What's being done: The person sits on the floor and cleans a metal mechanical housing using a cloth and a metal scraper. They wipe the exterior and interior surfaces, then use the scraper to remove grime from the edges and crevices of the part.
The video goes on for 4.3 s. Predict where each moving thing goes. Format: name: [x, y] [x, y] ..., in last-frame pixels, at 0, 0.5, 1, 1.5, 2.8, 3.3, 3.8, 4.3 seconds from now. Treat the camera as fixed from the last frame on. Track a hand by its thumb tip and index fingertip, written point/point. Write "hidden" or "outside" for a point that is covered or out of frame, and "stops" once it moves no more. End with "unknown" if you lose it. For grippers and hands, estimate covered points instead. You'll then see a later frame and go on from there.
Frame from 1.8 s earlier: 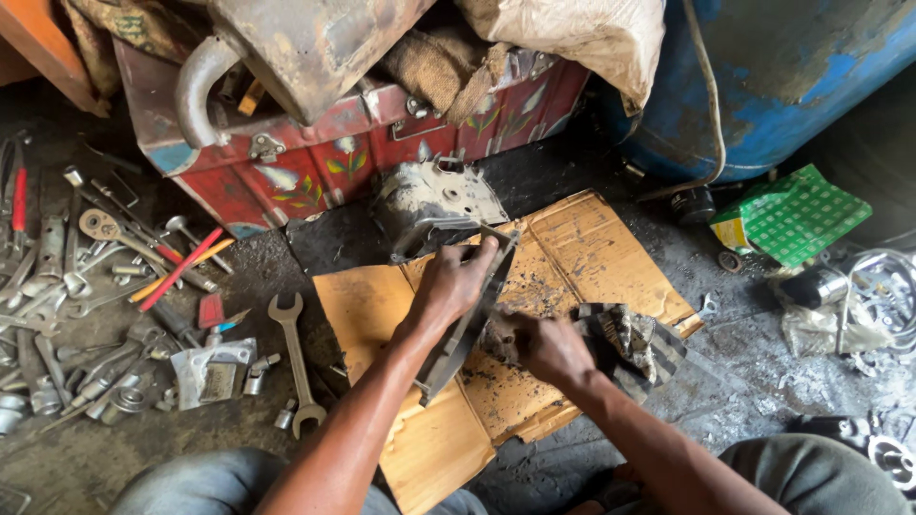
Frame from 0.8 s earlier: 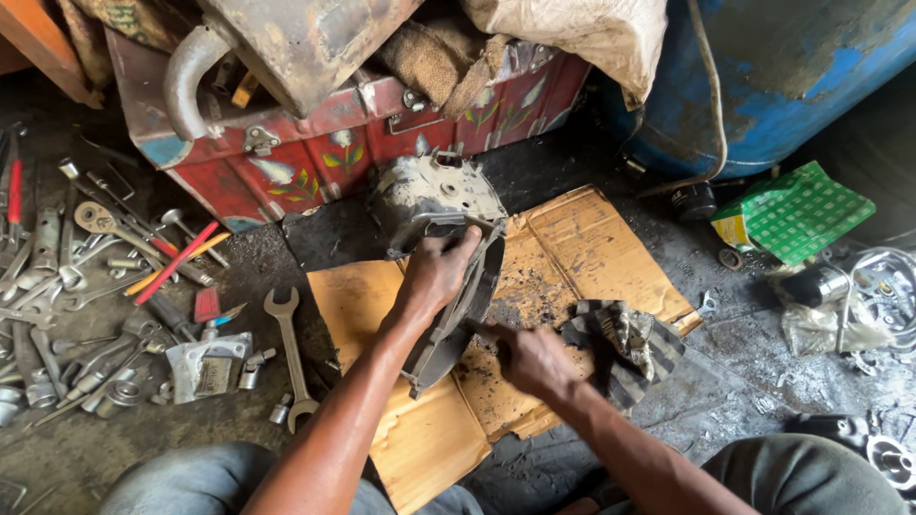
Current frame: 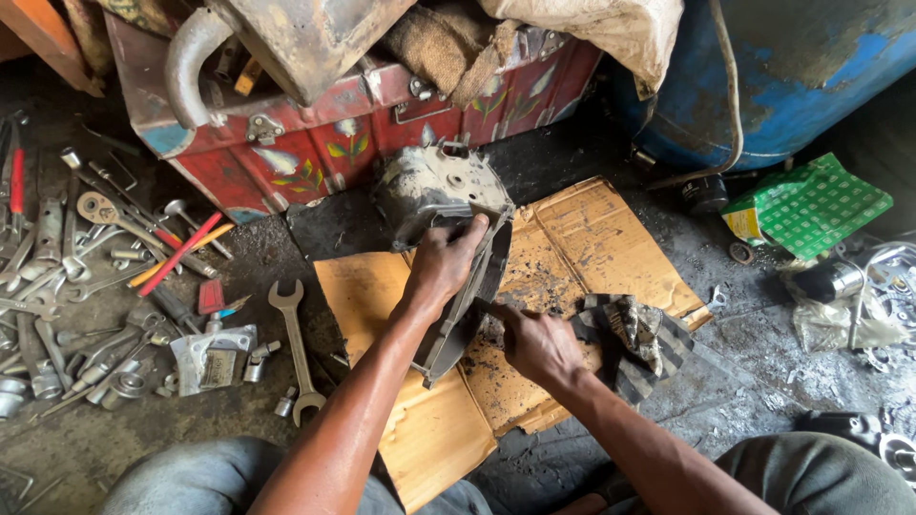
right hand: [512, 323]/[489, 304] [499, 319]/[496, 309] [493, 318]/[489, 314] [492, 318]/[491, 312] [506, 317]/[494, 312] [516, 322]/[513, 312] [504, 325]/[498, 320] [500, 320]/[490, 306]

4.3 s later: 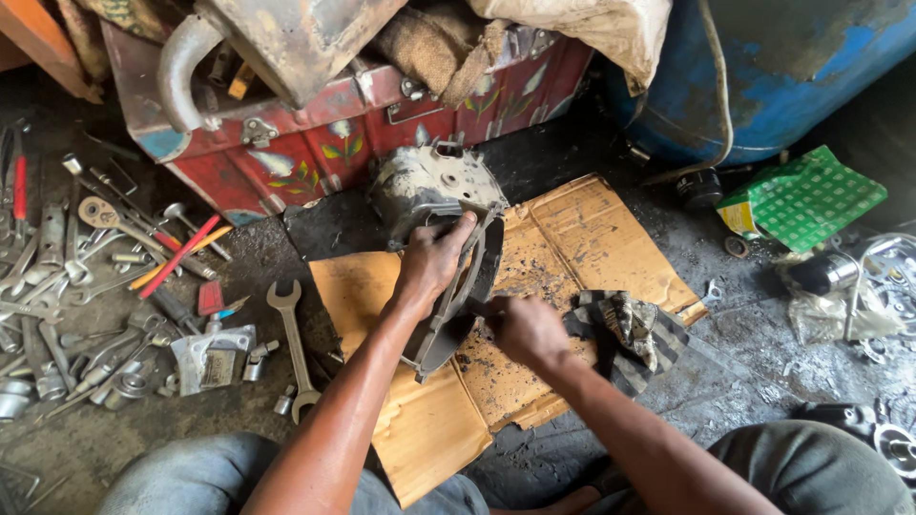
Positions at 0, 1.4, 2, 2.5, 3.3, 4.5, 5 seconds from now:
flat metal scraper: [479, 309] [480, 299] [474, 300] [475, 317] [474, 308] [470, 315] [456, 356]
right hand: [492, 317]/[482, 304] [490, 313]/[485, 308] [497, 304]/[478, 295] [484, 322]/[480, 317] [486, 311]/[482, 312] [478, 320]/[471, 320] [461, 357]/[454, 350]

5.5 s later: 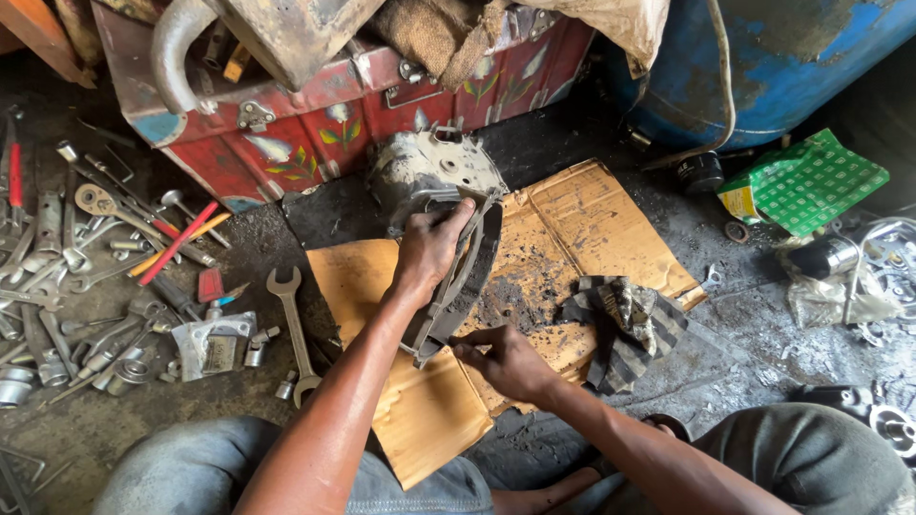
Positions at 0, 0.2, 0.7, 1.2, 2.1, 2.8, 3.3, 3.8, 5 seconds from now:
flat metal scraper: [458, 343] [465, 341] [479, 339] [473, 325] [477, 327] [477, 308] [474, 314] [464, 353] [464, 348]
left hand: [467, 206]/[470, 232] [471, 205]/[476, 232] [469, 204]/[475, 228] [473, 207]/[474, 236] [465, 207]/[454, 246] [466, 206]/[471, 232] [468, 208]/[469, 243] [468, 209]/[475, 231] [453, 222]/[451, 240]
right hand: [457, 344]/[452, 339] [463, 345]/[461, 336] [471, 348]/[470, 343] [478, 339]/[474, 337] [479, 330]/[469, 324] [484, 315]/[478, 310] [479, 318]/[474, 312] [462, 361]/[459, 354] [464, 349]/[459, 343]

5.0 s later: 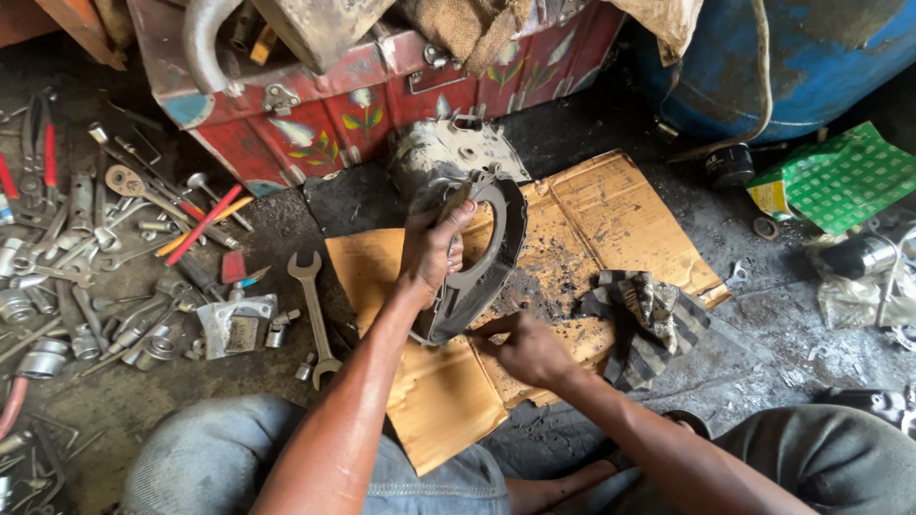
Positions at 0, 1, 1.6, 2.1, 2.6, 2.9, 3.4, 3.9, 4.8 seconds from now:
flat metal scraper: [477, 335] [482, 345] [486, 303] [468, 320] [475, 329] [476, 332] [474, 301] [476, 307] [461, 315]
left hand: [470, 207]/[467, 225] [481, 210]/[482, 225] [465, 192]/[460, 217] [475, 196]/[472, 219] [471, 195]/[473, 215] [466, 196]/[466, 216] [465, 194]/[463, 212] [441, 185]/[457, 201] [468, 197]/[464, 211]
right hand: [477, 336]/[471, 330] [479, 336]/[474, 334] [487, 315]/[481, 309] [499, 322]/[479, 303] [481, 323]/[474, 317] [479, 324]/[471, 323] [470, 301]/[466, 299] [467, 308]/[458, 299] [471, 308]/[480, 328]

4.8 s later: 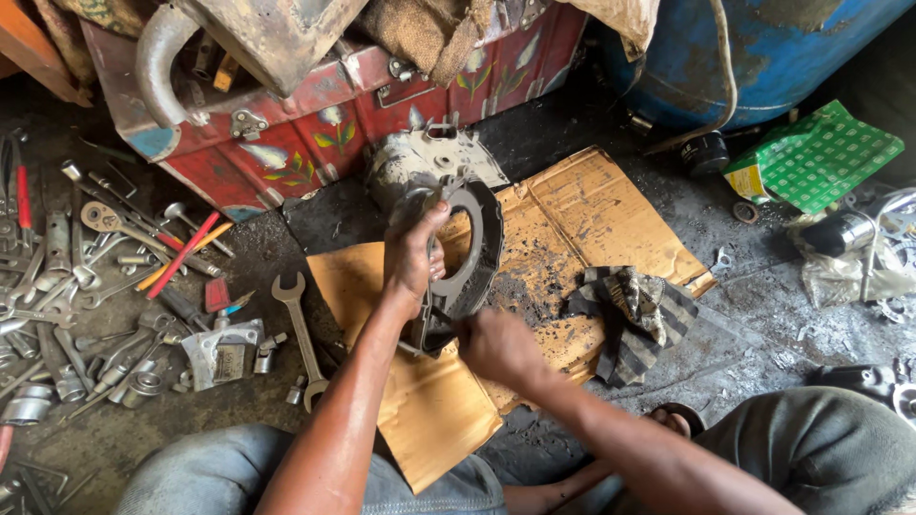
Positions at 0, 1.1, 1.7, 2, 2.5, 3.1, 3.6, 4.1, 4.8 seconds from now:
flat metal scraper: [449, 323] [452, 315] [439, 317] [452, 313] [436, 314] [457, 319] [438, 338] [466, 308] [455, 298]
right hand: [458, 317]/[470, 335] [444, 315]/[445, 309] [451, 332]/[440, 319] [453, 315]/[447, 316] [443, 325]/[427, 308] [463, 329]/[448, 314] [454, 334]/[431, 329] [468, 331]/[466, 317] [474, 314]/[467, 303]

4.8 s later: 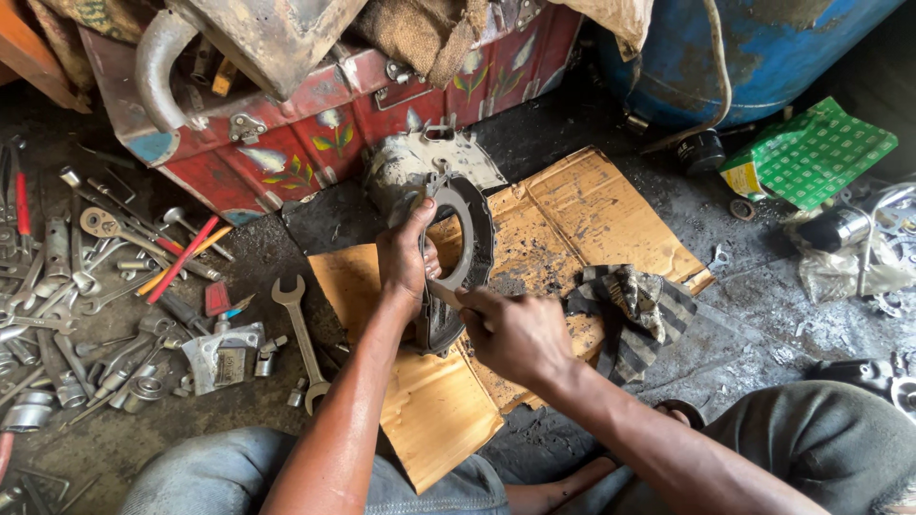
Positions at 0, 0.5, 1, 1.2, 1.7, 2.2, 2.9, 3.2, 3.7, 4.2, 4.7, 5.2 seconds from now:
dark metal housing cover: [451, 263] [452, 264] [450, 265] [451, 265] [448, 265] [444, 262] [440, 277] [441, 304] [447, 312] stops
flat metal scraper: [451, 298] [458, 327] [458, 283] [454, 337] [451, 310] [446, 312] [464, 280] [476, 267] [463, 276] [481, 261] [474, 272] [482, 253]
left hand: [427, 199]/[427, 230] [435, 201]/[437, 227] [447, 206]/[449, 227] [439, 207]/[446, 226] [429, 207]/[433, 208] [413, 200]/[419, 207] [403, 205]/[420, 211] [412, 217]/[437, 251] [423, 222]/[435, 266] [437, 238]/[449, 271] [440, 238]/[457, 268] [445, 239]/[463, 265]
right hand: [470, 313]/[463, 302] [472, 333]/[460, 326] [481, 302]/[460, 294] [485, 320]/[450, 324] [467, 330]/[448, 306] [464, 330]/[453, 312] [483, 295]/[479, 279] [493, 288]/[484, 254] [491, 293]/[477, 263] [502, 277]/[486, 249] [497, 283]/[480, 257] [505, 272]/[487, 258]

